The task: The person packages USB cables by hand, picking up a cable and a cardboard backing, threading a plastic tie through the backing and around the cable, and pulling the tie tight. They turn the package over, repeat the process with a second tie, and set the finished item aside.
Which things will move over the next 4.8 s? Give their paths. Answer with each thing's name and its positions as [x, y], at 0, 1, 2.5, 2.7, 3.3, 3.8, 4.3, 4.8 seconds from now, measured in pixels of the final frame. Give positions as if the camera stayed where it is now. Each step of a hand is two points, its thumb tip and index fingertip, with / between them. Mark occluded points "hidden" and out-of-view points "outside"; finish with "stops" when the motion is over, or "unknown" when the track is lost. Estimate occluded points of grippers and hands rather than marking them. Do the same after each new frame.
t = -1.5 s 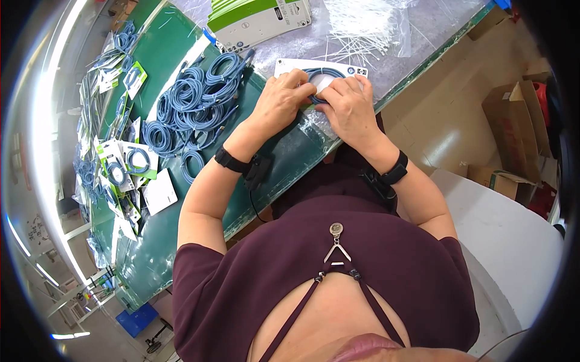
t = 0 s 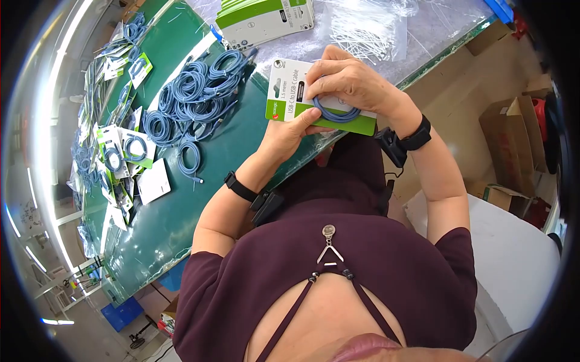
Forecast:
green and white backing card: [319, 96] [299, 85] [242, 20] [238, 18] [244, 19] [288, 26] [294, 35] [287, 37]
coiled blue USB cable: [336, 101] [314, 82] [231, 28] [224, 26] [232, 26] [285, 27] [303, 29] [309, 36]
white plastic tie: hidden hidden [264, 43] [258, 45] [254, 51] [287, 61] [306, 66] [309, 63]
left hand: [316, 108]/[313, 88] [298, 95]/[296, 81] [233, 48]/[241, 41] [232, 48]/[238, 39] [229, 52]/[242, 40] [261, 52]/[276, 42] [279, 51]/[279, 40] [279, 55]/[263, 33]
right hand: [324, 95]/[310, 92] [315, 104]/[313, 95] [289, 46]/[287, 39] [283, 48]/[283, 42] [275, 54]/[276, 49] [306, 56]/[305, 37] [331, 68]/[325, 59] [318, 81]/[319, 82]

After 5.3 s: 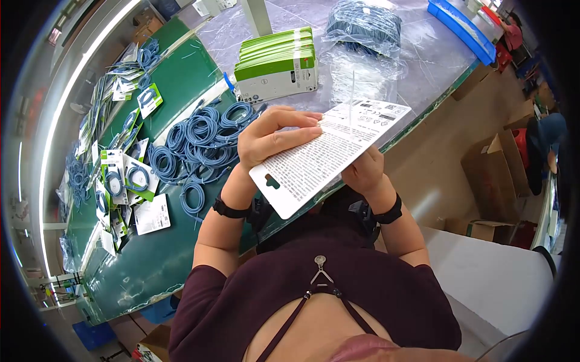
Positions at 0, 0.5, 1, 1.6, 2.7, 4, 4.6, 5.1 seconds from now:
green and white backing card: [326, 154] [341, 166] [341, 185] [345, 185] [304, 110] [317, 129] [335, 163] [335, 165]
coiled blue USB cable: hidden hidden hidden hidden [324, 109] [329, 123] hidden hidden
left hand: [316, 156]/[321, 133] [330, 167]/[333, 141] [324, 178]/[332, 157] [327, 178]/[340, 159] [300, 129]/[290, 106] [311, 144]/[303, 126] [313, 158]/[317, 146] [315, 159]/[319, 149]
right hand: [331, 152]/[328, 142] [338, 130]/[312, 126] [348, 144]/[320, 138] [323, 126]/[295, 119] [331, 133]/[334, 128] [330, 133]/[327, 123] [322, 152]/[324, 140] [327, 154]/[326, 144]

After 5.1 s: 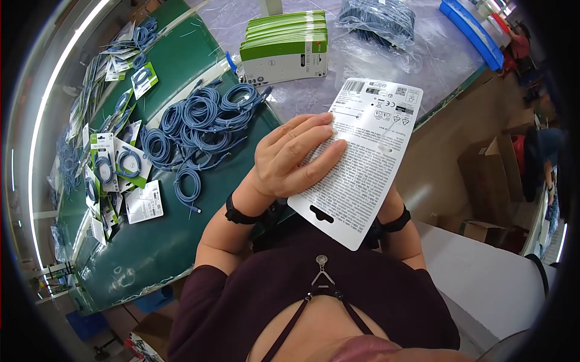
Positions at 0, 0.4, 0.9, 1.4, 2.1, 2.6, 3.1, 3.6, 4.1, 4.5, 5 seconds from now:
green and white backing card: [358, 161] [364, 163] [348, 115] [347, 114] [337, 119] [339, 119] [338, 123] [341, 124] [334, 111] [328, 105] [330, 109]
coiled blue USB cable: hidden hidden [357, 120] [353, 112] [351, 120] [347, 123] [351, 128] [353, 129] [344, 118] [333, 115] [336, 122]
white plastic tie: hidden hidden [342, 149] [342, 131] [345, 140] [338, 138] [338, 141] [344, 145] [328, 128] [316, 121] [320, 127]
left hand: [334, 152]/[344, 143] [336, 157]/[349, 150] [321, 130]/[328, 112] [323, 123]/[334, 115] [325, 127]/[324, 115] [325, 130]/[324, 115] [324, 132]/[322, 112] [325, 132]/[330, 118] [316, 120]/[320, 110] [339, 132]/[341, 122] [343, 139]/[343, 128]
right hand: [340, 146]/[337, 135] [347, 160]/[343, 150] [362, 134]/[373, 104] [363, 118]/[365, 99] [349, 146]/[352, 134] [368, 132]/[373, 117] [365, 123]/[371, 109] [367, 118]/[367, 110] [358, 118]/[361, 108] [352, 112]/[352, 108] [353, 116]/[354, 115]

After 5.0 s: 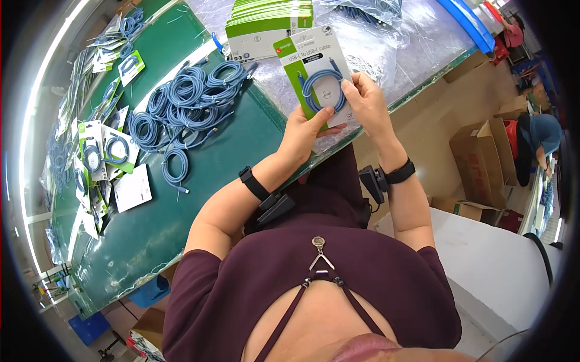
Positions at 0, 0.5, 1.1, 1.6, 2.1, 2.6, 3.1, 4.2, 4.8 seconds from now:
green and white backing card: [316, 79] [323, 89] [318, 92] [326, 85] [336, 97] [338, 92] [321, 87] [323, 88] [290, 65]
coiled blue USB cable: [324, 91] [330, 103] [328, 106] [329, 102] [334, 115] [331, 113] [321, 101] [324, 102] [289, 75]
white plastic tie: [307, 96] hidden hidden hidden hidden hidden [303, 94] [307, 98] [270, 77]
left hand: [330, 107]/[330, 97] [320, 102]/[322, 93] [319, 105]/[320, 102] [324, 104]/[319, 95] [333, 114]/[324, 107] [329, 113]/[322, 107] [310, 91]/[316, 92] [325, 110]/[323, 98] [294, 92]/[290, 78]
right hand: [340, 84]/[341, 84] [347, 99]/[346, 93] [332, 116]/[336, 98] [333, 112]/[337, 95] [340, 99]/[327, 93] [336, 99]/[326, 91] [342, 90]/[351, 79] [331, 105]/[337, 86] [356, 86]/[360, 79]

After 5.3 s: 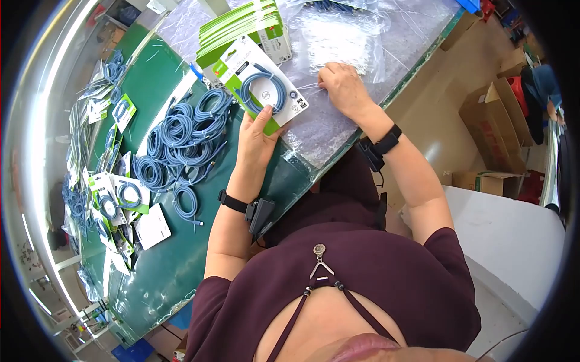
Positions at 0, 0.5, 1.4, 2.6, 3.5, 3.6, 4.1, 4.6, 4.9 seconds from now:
green and white backing card: [259, 84] [241, 79] [245, 81] [243, 87] [268, 81] [269, 77] [253, 76] [251, 80] [258, 75]
coiled blue USB cable: [263, 92] hidden hidden hidden [264, 86] [267, 83] [263, 83] [268, 89] [276, 90]
white plastic tie: [246, 100] [256, 54] [265, 56] [262, 60] [251, 81] [250, 84] [245, 94] [250, 102] [258, 105]
white plastic tie: [313, 86] [286, 106] [284, 105] [279, 108] [272, 136] [269, 126] [296, 117] [287, 105] [295, 107]
left hand: [268, 107]/[266, 95] [247, 105]/[255, 107] [252, 113]/[260, 114] [250, 114]/[257, 116] [258, 106]/[278, 95] [260, 104]/[276, 91] [267, 100]/[265, 83] [276, 106]/[265, 91] [283, 109]/[269, 91]
right hand: [323, 83]/[326, 81] [308, 99]/[307, 98] [306, 98]/[305, 97] [302, 101]/[301, 100] [295, 104]/[290, 97] [305, 94]/[300, 87] [304, 103]/[298, 100] [298, 103]/[291, 91] [319, 96]/[315, 70]

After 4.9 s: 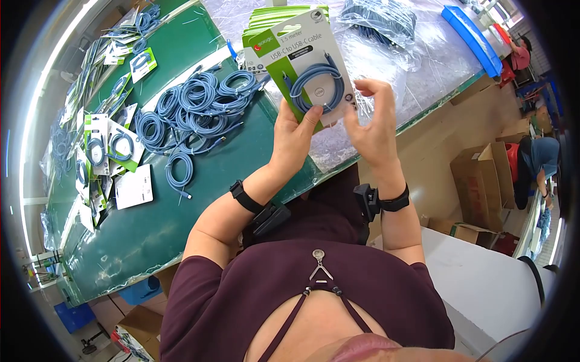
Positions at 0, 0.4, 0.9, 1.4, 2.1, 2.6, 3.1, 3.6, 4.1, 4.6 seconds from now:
green and white backing card: [306, 69] [322, 72] [296, 71] [307, 58] [400, 175] [401, 175] [376, 89] [330, 56] [342, 56] [365, 80]
coiled blue USB cable: [317, 88] [327, 96] [305, 83] [323, 88] hidden hidden [363, 105] [338, 81] [342, 86] [354, 98]
white plastic tie: [295, 95] [290, 92] [285, 90] [302, 108] [337, 147] [347, 149] [320, 67] [313, 86] [319, 96] [321, 73]
white plastic tie: [328, 108] [328, 109] [329, 108] [330, 107] hidden hidden [375, 129] [349, 106] [343, 105] hidden
left hand: [319, 106]/[308, 87] [322, 115]/[310, 91] [310, 102]/[301, 83] [321, 111]/[309, 89] [340, 134]/[349, 125] [345, 135]/[351, 121] [340, 122]/[342, 104] [335, 104]/[325, 79] [334, 108]/[324, 87] [336, 112]/[331, 96]
right hand: [354, 105]/[360, 82] [337, 112]/[358, 64] [346, 111]/[362, 78] [334, 121]/[334, 113] [386, 163]/[378, 139] [402, 192]/[391, 168] [380, 138]/[383, 112] [363, 117]/[364, 110] [354, 116]/[354, 108] [350, 111]/[350, 103]

